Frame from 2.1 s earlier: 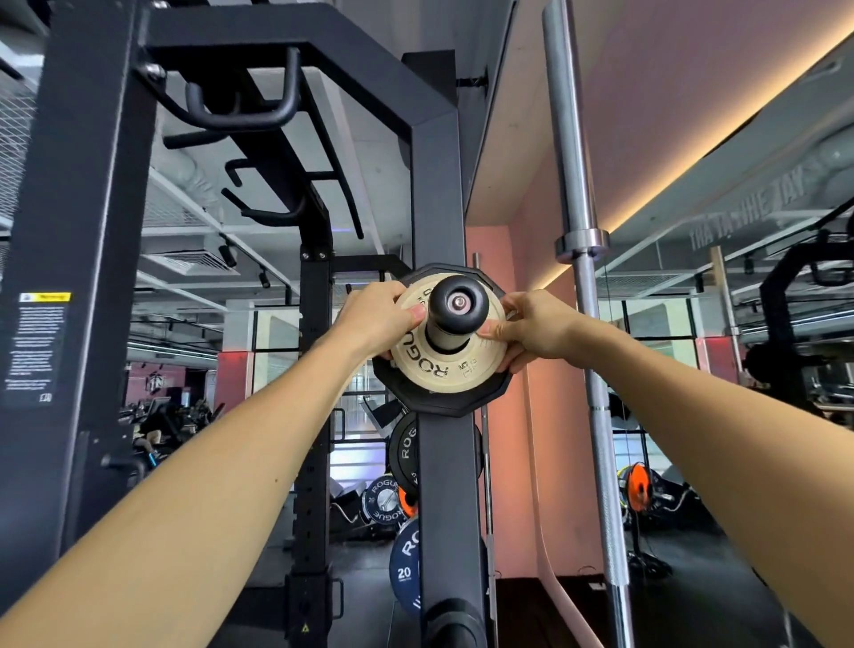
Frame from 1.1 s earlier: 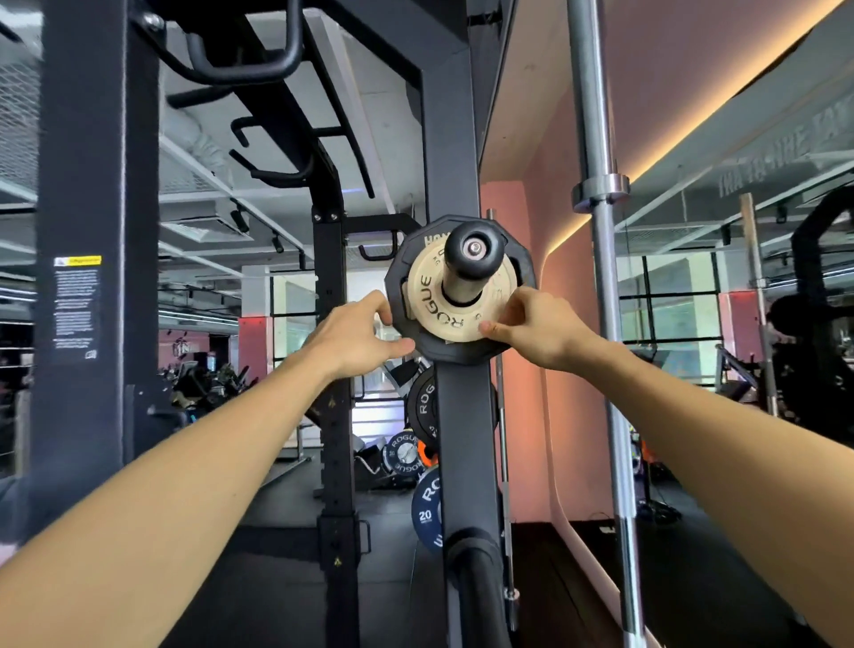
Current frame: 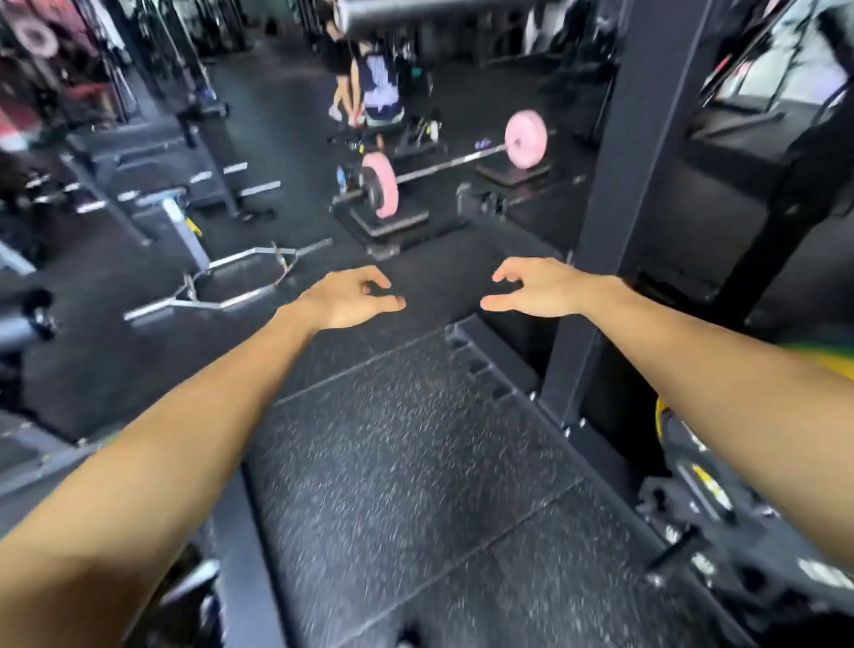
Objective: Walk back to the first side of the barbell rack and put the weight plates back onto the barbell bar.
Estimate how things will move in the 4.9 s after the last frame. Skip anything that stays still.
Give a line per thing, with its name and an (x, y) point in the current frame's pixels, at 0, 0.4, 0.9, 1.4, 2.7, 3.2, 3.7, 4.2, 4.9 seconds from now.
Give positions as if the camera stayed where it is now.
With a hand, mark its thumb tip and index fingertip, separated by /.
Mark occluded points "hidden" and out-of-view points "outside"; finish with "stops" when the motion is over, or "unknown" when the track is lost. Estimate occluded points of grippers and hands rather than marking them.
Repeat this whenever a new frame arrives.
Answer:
left hand: (405, 309)/(391, 301) (364, 513)/(352, 502) (329, 637)/(316, 636) (313, 519)/(302, 527) (314, 239)/(310, 249) (369, 183)/(367, 191) (419, 153)/(415, 158) (476, 135)/(472, 142) (553, 112)/(546, 120)
right hand: (472, 309)/(487, 289) (426, 490)/(445, 468) (430, 588)/(443, 571) (386, 480)/(400, 478) (371, 242)/(374, 244) (407, 192)/(413, 198) (455, 164)/(460, 172) (506, 147)/(508, 153) (578, 124)/(579, 130)

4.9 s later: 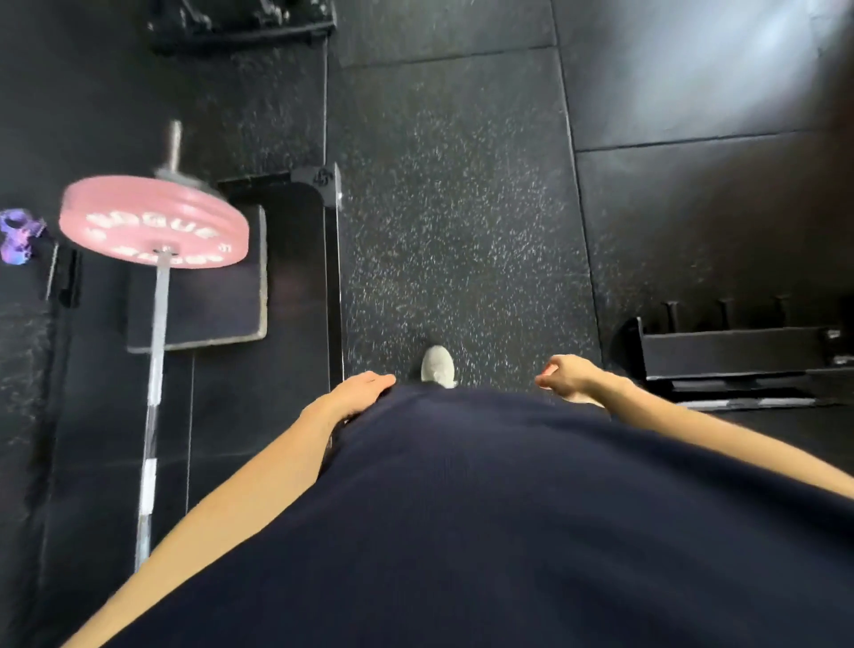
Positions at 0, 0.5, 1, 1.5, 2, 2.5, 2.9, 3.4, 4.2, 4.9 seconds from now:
left hand: (393, 376)/(385, 394) (445, 150)/(432, 166) outside outside outside outside outside outside outside outside
right hand: (537, 381)/(548, 385) (562, 177)/(571, 192) (642, 4)/(643, 22) outside outside outside outside outside outside outside

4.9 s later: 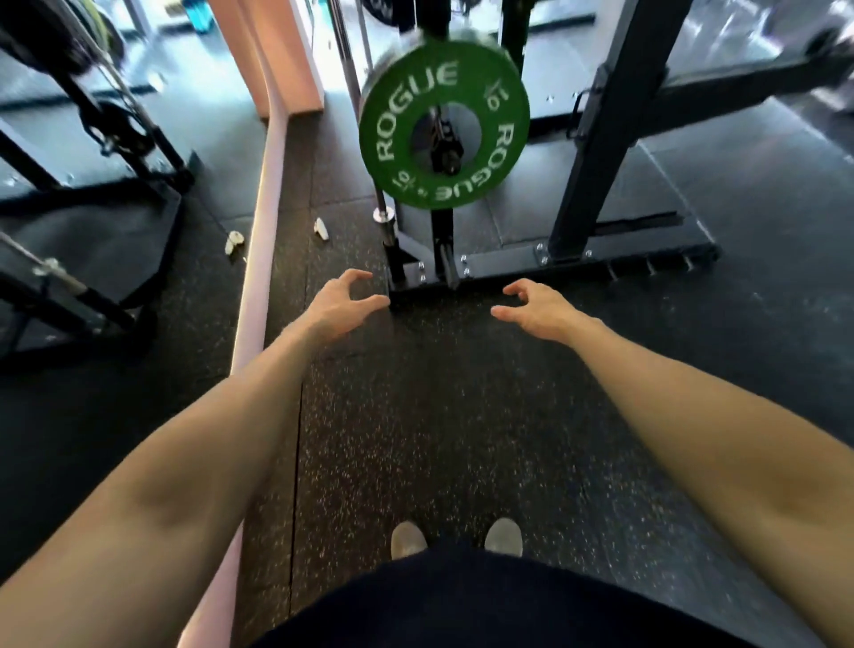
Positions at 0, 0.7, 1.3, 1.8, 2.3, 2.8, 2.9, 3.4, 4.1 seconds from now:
left hand: (386, 289)/(368, 269) outside unknown
right hand: (493, 300)/(506, 281) outside unknown

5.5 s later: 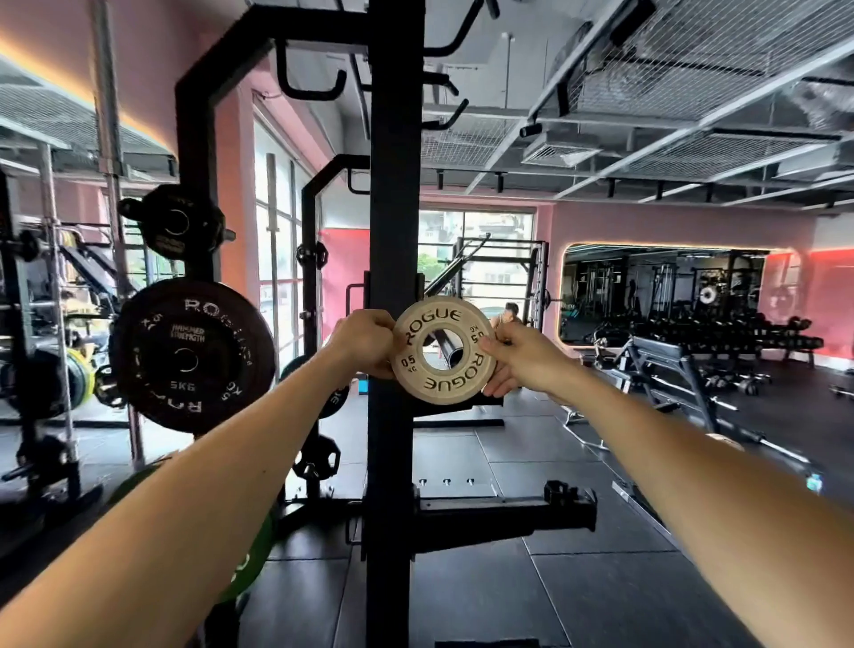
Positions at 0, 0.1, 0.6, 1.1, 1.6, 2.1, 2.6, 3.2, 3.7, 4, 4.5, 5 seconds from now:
small cream Rogue weight plate: (443, 350) (450, 353) (457, 359) (459, 357) (447, 340) (442, 330) stops
left hand: (401, 339)/(403, 339) (410, 342)/(413, 343) (423, 351)/(427, 351) (425, 356)/(431, 351) (418, 338)/(424, 336) (417, 328)/(423, 325) (416, 326)/(421, 324) (475, 361)/(464, 358) (554, 370)/(541, 363) (564, 399)/(554, 391) (566, 474)/(558, 470) (556, 501)/(553, 496)
right hand: (480, 342)/(485, 352) (486, 344)/(491, 353) (485, 353)/(490, 359) (485, 354)/(486, 356) (468, 335)/(471, 340) (459, 325)/(462, 329) (456, 322)/(458, 327) (499, 350)/(506, 346) (577, 377)/(583, 368) (587, 401)/(594, 396) (578, 469)/(580, 468) (575, 487)/(573, 488)

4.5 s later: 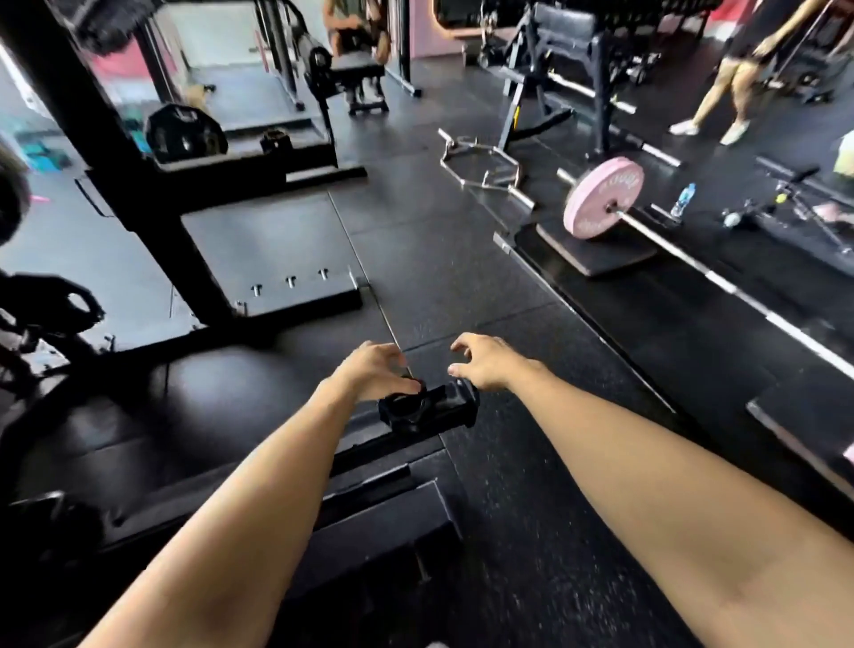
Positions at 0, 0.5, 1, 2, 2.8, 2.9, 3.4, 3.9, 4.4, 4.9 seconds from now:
black barbell collar clamp: (406, 408) (407, 399) (422, 389) hidden hidden hidden hidden hidden hidden hidden
left hand: (419, 394)/(405, 372) (402, 436)/(398, 416) (401, 412)/(399, 391) unknown
right hand: (445, 374)/(451, 355) (441, 396)/(437, 388) (455, 364)/(454, 379) unknown

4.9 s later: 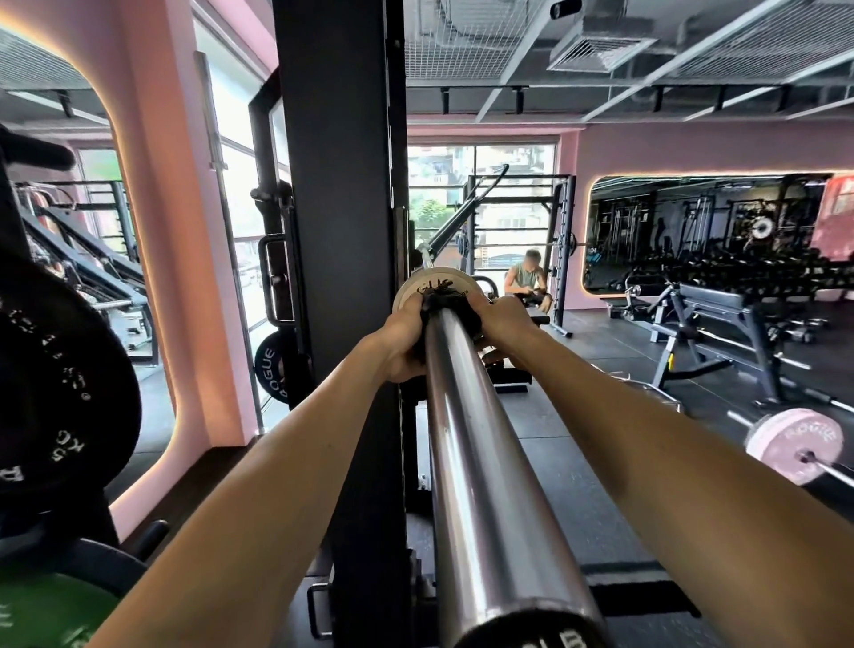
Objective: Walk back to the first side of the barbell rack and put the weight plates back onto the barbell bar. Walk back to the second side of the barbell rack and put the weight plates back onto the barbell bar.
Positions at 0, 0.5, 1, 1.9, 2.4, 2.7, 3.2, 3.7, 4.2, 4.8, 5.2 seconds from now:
left hand: (426, 294)/(449, 329) (430, 300)/(455, 323) (434, 277)/(469, 318) (434, 286)/(439, 329) (438, 619)/(418, 616) outside unknown
right hand: (467, 292)/(473, 324) (454, 270)/(458, 281) (450, 272)/(437, 285) (471, 310)/(472, 327) (499, 587)/(506, 580) outside unknown

